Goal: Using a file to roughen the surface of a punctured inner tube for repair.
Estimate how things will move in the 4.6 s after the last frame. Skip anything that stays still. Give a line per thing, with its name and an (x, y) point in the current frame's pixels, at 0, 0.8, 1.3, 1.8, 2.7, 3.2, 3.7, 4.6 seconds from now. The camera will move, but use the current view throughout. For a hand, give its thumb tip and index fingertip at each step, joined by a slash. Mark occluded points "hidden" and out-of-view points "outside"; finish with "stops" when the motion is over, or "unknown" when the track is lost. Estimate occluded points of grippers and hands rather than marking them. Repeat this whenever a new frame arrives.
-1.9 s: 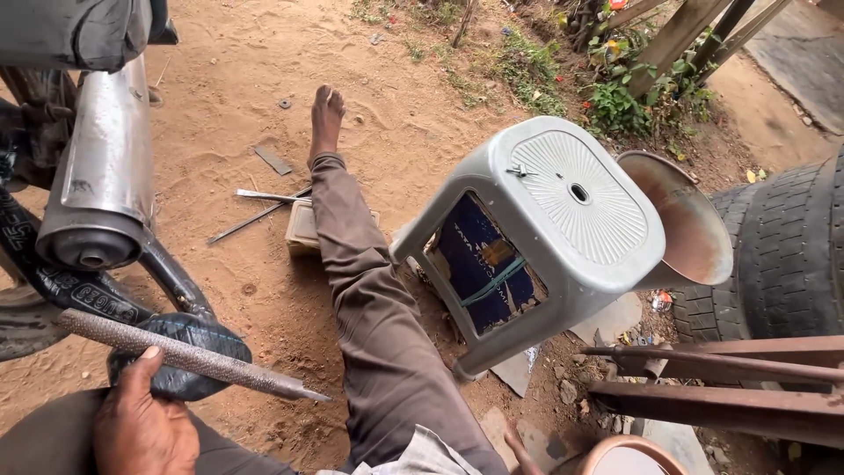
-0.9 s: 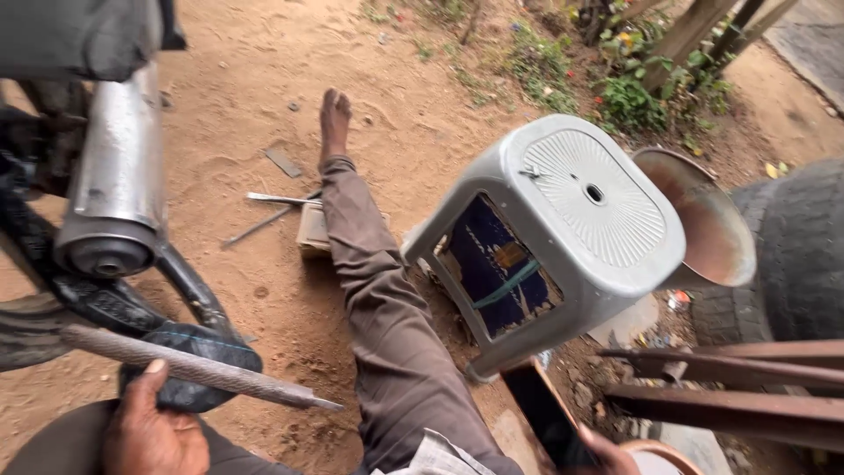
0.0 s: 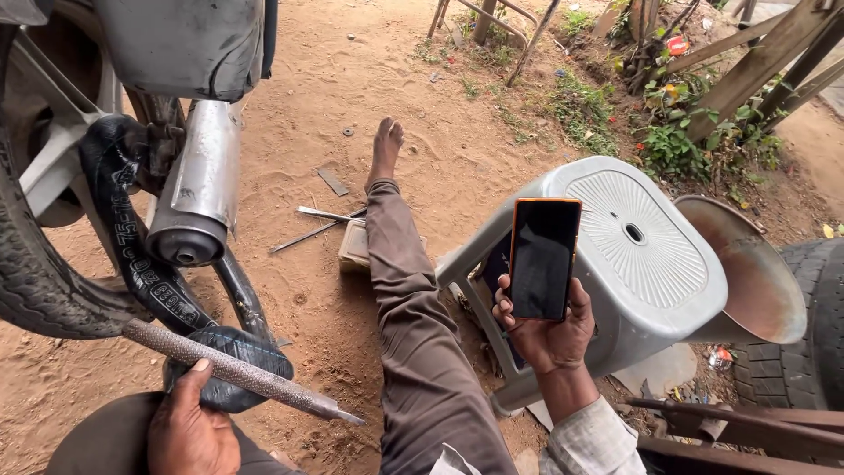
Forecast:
long metal file: (240, 372) (258, 360) (261, 346) (255, 340) (230, 361) (262, 365) (298, 291) (226, 303)
black rubber inner tube: (218, 343) (229, 330) (241, 320) (237, 317) (201, 336) (229, 352) (192, 342) (211, 320)
left hand: (200, 365)/(201, 348) (215, 351)/(217, 336) (224, 335)/(223, 323) (219, 330)/(219, 321) (188, 353)/(185, 343) (220, 353)/(226, 351) (226, 371)/(221, 349) (253, 351)/(241, 330)

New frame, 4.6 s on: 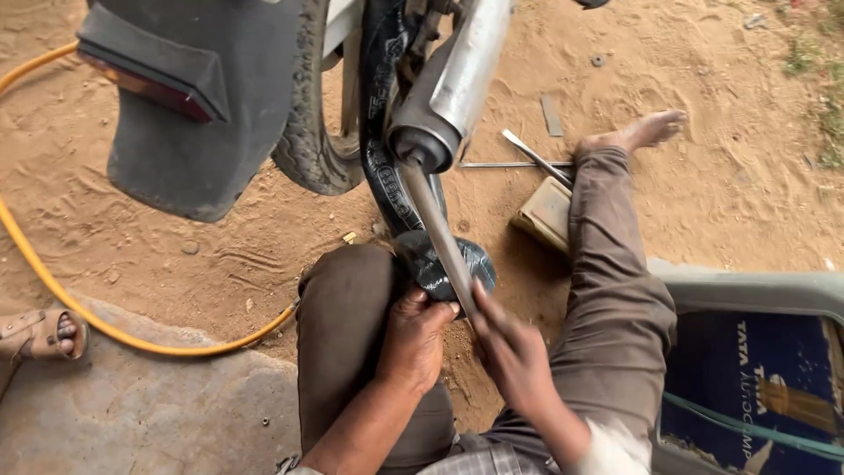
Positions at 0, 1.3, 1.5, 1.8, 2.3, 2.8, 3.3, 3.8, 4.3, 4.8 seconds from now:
long metal file: (440, 237) (482, 282) (482, 302) (480, 256) (462, 227) (467, 197) (452, 203) (440, 214) (459, 235) (460, 258)
right hand: (482, 330)/(479, 293) (516, 354)/(511, 315) (513, 376)/(510, 340) (510, 329)/(508, 291) (496, 306)/(493, 271) (495, 297)/(495, 260) (483, 302)/(483, 266) (476, 303)/(476, 266) (490, 319)/(487, 283) (489, 339)/(489, 303)

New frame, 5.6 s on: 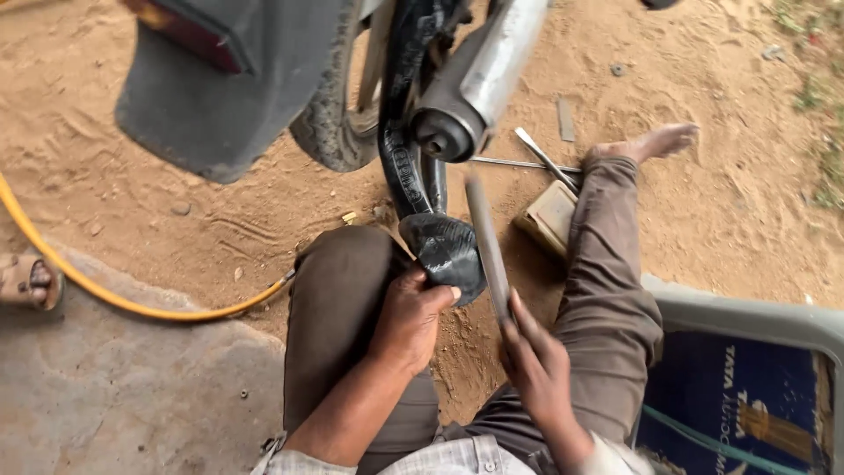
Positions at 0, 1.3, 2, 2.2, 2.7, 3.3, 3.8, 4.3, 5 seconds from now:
long metal file: (489, 251) (476, 288) (468, 189) (485, 272) (487, 245) (492, 278) (484, 206) (460, 188) (488, 243)
right hand: (509, 331)/(510, 295) (501, 357)/(503, 325) (485, 285)/(490, 250) (509, 343)/(509, 308) (507, 326)/(508, 290) (512, 346)/(515, 310) (500, 294)/(504, 257) (485, 282)/(488, 248) (508, 321)/(510, 285)

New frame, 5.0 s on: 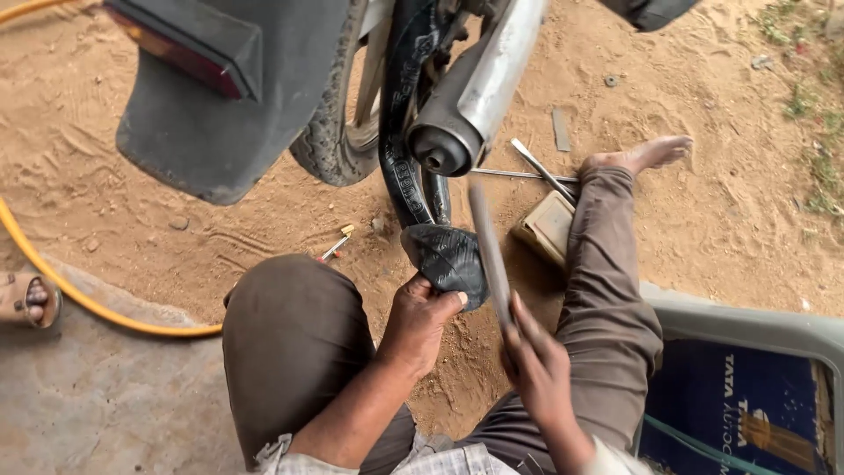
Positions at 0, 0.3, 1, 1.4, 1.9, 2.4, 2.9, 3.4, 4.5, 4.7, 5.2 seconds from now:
long metal file: (491, 257) (480, 268) (496, 208) (482, 260) (479, 297) (485, 275) (477, 327) (491, 295) (486, 291) (451, 263) (468, 307)
black rubber inner tube: (439, 253) (435, 251) (447, 259) (447, 256) (441, 266) (431, 273) (427, 264) (428, 261) (427, 254) (421, 250) (437, 247)
left hand: (463, 294)/(465, 273) (465, 297)/(466, 280) (469, 303)/(478, 287) (472, 310)/(480, 288) (465, 307)/(469, 284) (467, 320)/(462, 291) (448, 306)/(448, 286) (452, 302)/(455, 281) (448, 297)/(452, 272) (444, 298)/(452, 276) (449, 284)/(451, 263)
right hand: (511, 336)/(513, 300) (498, 342)/(499, 305) (506, 297)/(512, 263) (500, 343)/(500, 308) (498, 368)/(498, 330) (508, 360)/(510, 319) (503, 399)/(502, 362) (513, 369)/(516, 330) (506, 360)/(509, 325) (479, 357)/(479, 325) (488, 373)/(488, 340)

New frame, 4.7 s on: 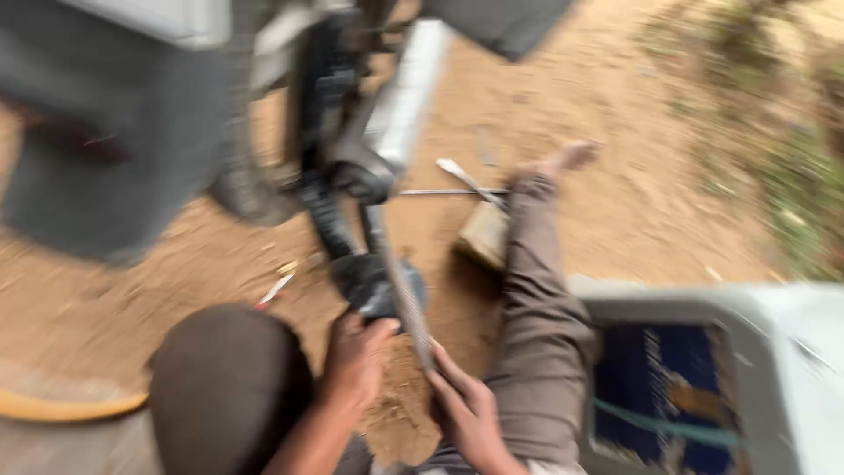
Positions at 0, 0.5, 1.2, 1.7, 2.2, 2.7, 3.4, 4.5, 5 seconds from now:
long metal file: (398, 290) (420, 331) (406, 256) (420, 275) (428, 312) (433, 332) (424, 246) (429, 247) (431, 283)
black rubber inner tube: (365, 281) (380, 276) (375, 281) (382, 279) (386, 280) (383, 283) (389, 284) stops
left hand: (394, 326)/(399, 303) (397, 311)/(396, 290) (406, 320)/(409, 298) (413, 321)/(416, 301) (411, 321)/(415, 302) (406, 319)/(409, 296) (419, 325)/(421, 307) stops
right hand: (436, 379)/(433, 347) (446, 395)/(443, 361) (430, 335)/(430, 299) (446, 358)/(445, 321) (451, 383)/(451, 347) (458, 396)/(456, 359) (443, 331)/(446, 296) (447, 327)/(450, 292) (450, 359)/(451, 324)

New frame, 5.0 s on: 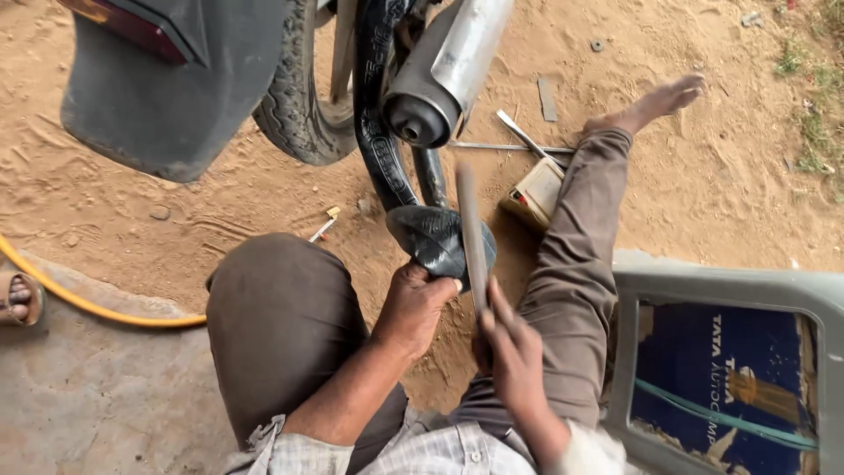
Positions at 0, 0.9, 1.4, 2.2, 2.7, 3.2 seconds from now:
long metal file: (473, 243) (487, 290) (496, 264) (462, 240) (468, 273) (471, 293)
left hand: (458, 285)/(464, 269) (447, 279)/(450, 256) (452, 288)/(461, 267) (450, 287)/(456, 267) (454, 282)/(453, 262) (448, 283)/(446, 266)
right hand: (488, 322)/(492, 287) (509, 353)/(510, 317) (514, 332)/(515, 297) (481, 321)/(483, 285) (486, 344)/(490, 309) (493, 361)/(493, 324)

